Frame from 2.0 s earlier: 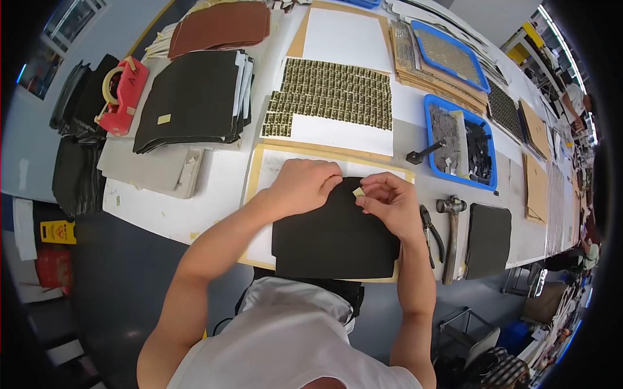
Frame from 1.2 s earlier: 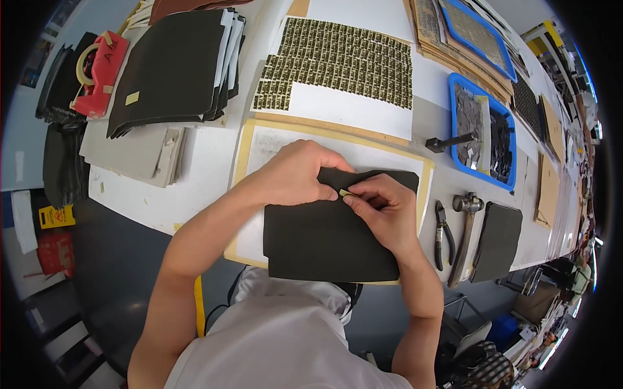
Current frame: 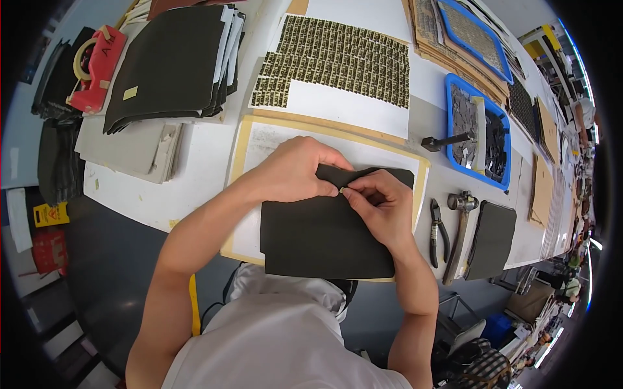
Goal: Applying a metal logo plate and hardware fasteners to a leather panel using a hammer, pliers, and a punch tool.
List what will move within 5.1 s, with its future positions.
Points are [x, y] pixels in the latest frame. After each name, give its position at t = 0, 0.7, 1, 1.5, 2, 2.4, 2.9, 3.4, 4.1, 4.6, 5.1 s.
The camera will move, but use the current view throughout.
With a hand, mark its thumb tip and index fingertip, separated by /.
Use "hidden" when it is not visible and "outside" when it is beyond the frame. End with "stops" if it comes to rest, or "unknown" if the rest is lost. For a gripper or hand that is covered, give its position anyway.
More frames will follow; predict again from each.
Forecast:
black leather panel with gray backing: [333, 226] [340, 224] [339, 224] [338, 222] [336, 222] [336, 221] [336, 221] [339, 214] [334, 217] [329, 221] [328, 221]
small gold logo plate: [343, 190] [338, 191] [335, 187] [337, 187] [338, 188] [338, 187] [340, 188] [340, 182] [338, 182] [327, 184] [334, 186]
left hand: [328, 195]/[341, 172] [330, 194]/[346, 174] [326, 190]/[343, 168] [327, 188]/[341, 163] [329, 188]/[343, 165] [330, 188]/[345, 166] [334, 190]/[347, 169] [326, 185]/[343, 159] [332, 189]/[339, 159] [333, 198]/[347, 168] [335, 195]/[347, 166]
right hand: [348, 192]/[352, 187] [347, 191]/[351, 189] [343, 189]/[349, 184] [344, 191]/[347, 187] [344, 192]/[348, 187] [346, 191]/[350, 187] [348, 189]/[351, 187] [399, 182]/[409, 162] [397, 186]/[405, 179] [389, 190]/[396, 183] unknown

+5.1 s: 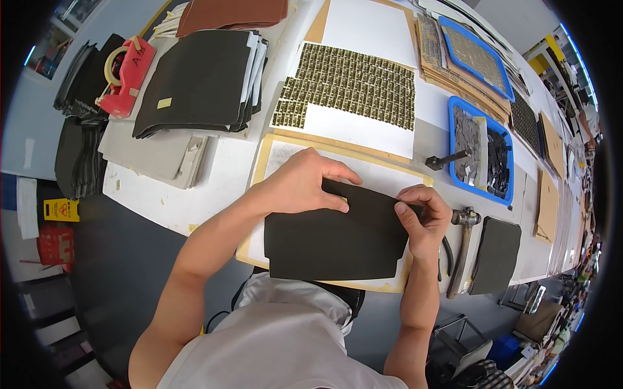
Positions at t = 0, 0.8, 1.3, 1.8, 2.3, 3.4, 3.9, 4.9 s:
black leather panel with gray backing: [337, 232] [337, 237] [347, 240] [339, 233] [338, 233] [344, 254] [361, 311] [351, 217]
left hand: [344, 209]/[356, 182] [340, 212]/[352, 186] [342, 208]/[349, 188] [329, 194]/[335, 175] [327, 201]/[336, 182] [340, 229]/[348, 204] [358, 309]/[365, 304] [325, 161]/[332, 134]

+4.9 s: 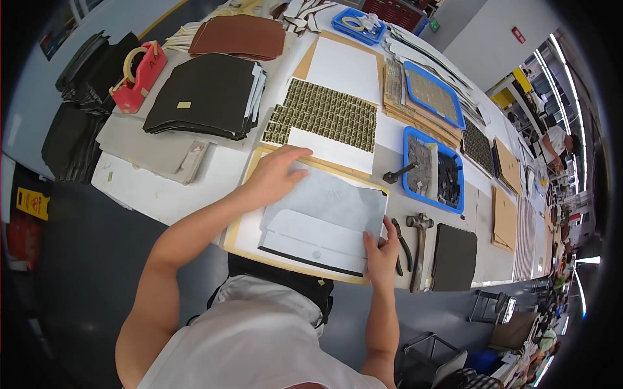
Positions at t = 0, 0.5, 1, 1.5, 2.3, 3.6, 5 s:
small gray metal backing plate: hidden hidden hidden [428, 172] [338, 193] [327, 196] [326, 194]
left hand: [302, 173]/[309, 152] [326, 208]/[331, 192] [327, 215]/[335, 197] [330, 214]/[337, 193] [324, 201]/[331, 182] [319, 199]/[322, 191] [323, 197]/[324, 191]
right hand: [368, 235]/[380, 220] [416, 209]/[421, 202] [406, 171]/[411, 166] [427, 174]/[427, 170] [341, 197]/[342, 190] [335, 207]/[336, 198] [442, 191]/[445, 187]

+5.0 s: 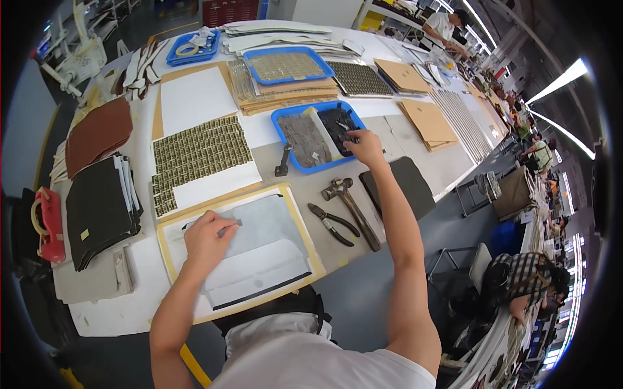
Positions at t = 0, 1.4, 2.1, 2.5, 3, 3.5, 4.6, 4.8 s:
small black cover patch: [344, 129] [363, 117] [240, 222] [240, 226] [241, 225] [241, 224] hidden hidden
dark metal punch tool: [284, 160] [284, 160] [284, 160] [284, 160] [284, 160] [284, 160] [248, 209] [245, 211]
right hand: [344, 143]/[345, 137] [367, 119]/[365, 121] [248, 216]/[246, 215] [249, 223]/[248, 220] [249, 222]/[250, 218] [281, 190]/[290, 190] [242, 219]/[243, 214] [242, 222]/[242, 216]

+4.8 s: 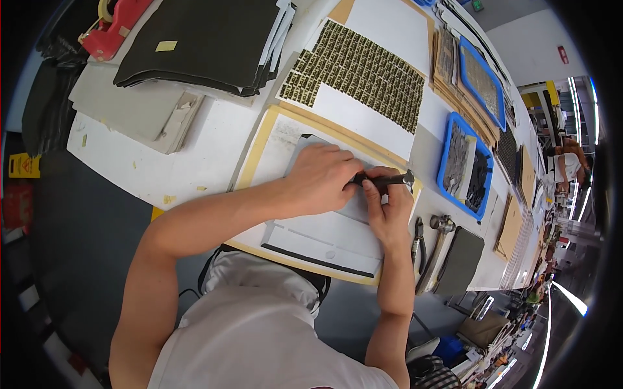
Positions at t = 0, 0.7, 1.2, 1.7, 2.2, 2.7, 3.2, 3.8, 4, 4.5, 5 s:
dark metal punch tool: [383, 180] [373, 176] [370, 172] [364, 168] [362, 171] [367, 170] [377, 173] stops
ball-peen hammer: [436, 248] [436, 248] [436, 248] [436, 248] [436, 248] [441, 249] [446, 250] [456, 218] hidden hidden [584, 264]
left hand: [348, 186]/[352, 175] [346, 184]/[350, 173] [350, 182]/[361, 170] [347, 176]/[354, 165] [343, 179]/[352, 171] [351, 179]/[361, 168] [359, 183]/[362, 174] stops
right hand: [365, 183]/[369, 177] [364, 191]/[370, 178] [364, 193]/[373, 155] [363, 190]/[368, 155] [362, 190]/[366, 156] [426, 218]/[439, 197] [433, 274]/[436, 264] [459, 256]/[468, 250] [567, 272]/[556, 264] [558, 268]/[543, 266] [536, 271]/[524, 262]

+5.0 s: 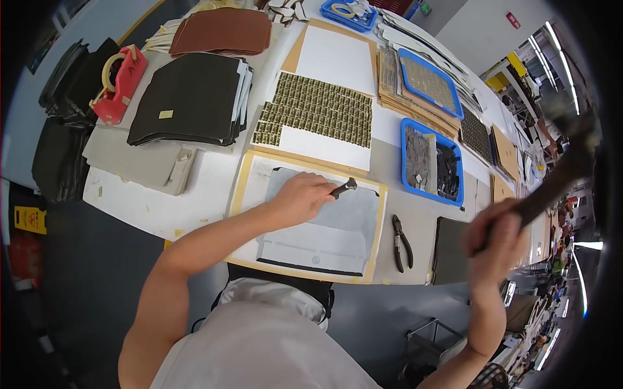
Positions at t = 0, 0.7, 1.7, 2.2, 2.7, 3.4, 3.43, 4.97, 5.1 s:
black leather panel with gray backing: [317, 222] [338, 215] [327, 224] [327, 224] [327, 224] [327, 224] [327, 224] [329, 227] [345, 242]
small black cover patch: hidden hidden [335, 194] [335, 194] [335, 194] [335, 194] [335, 194] [335, 206] hidden
dark metal punch tool: [343, 189] [365, 168] [401, 157] [402, 163] stops
ball-peen hammer: [553, 185] [429, 242] [426, 238] stops
black-handled pliers: [401, 240] [401, 240] [406, 231] [360, 201] [360, 200] [361, 201] [360, 200] [404, 235] [402, 229]
left hand: [328, 199]/[332, 192] [350, 182]/[350, 174] [390, 163]/[390, 158] [329, 281]/[341, 234] [333, 276]/[338, 233] unknown
right hand: [495, 214]/[484, 213] [423, 256]/[423, 256] [397, 253]/[399, 234] [376, 218]/[375, 201] [379, 211]/[378, 202] [378, 211]/[377, 203] [378, 213]/[376, 205] [409, 243]/[420, 231] [378, 259]/[387, 236]

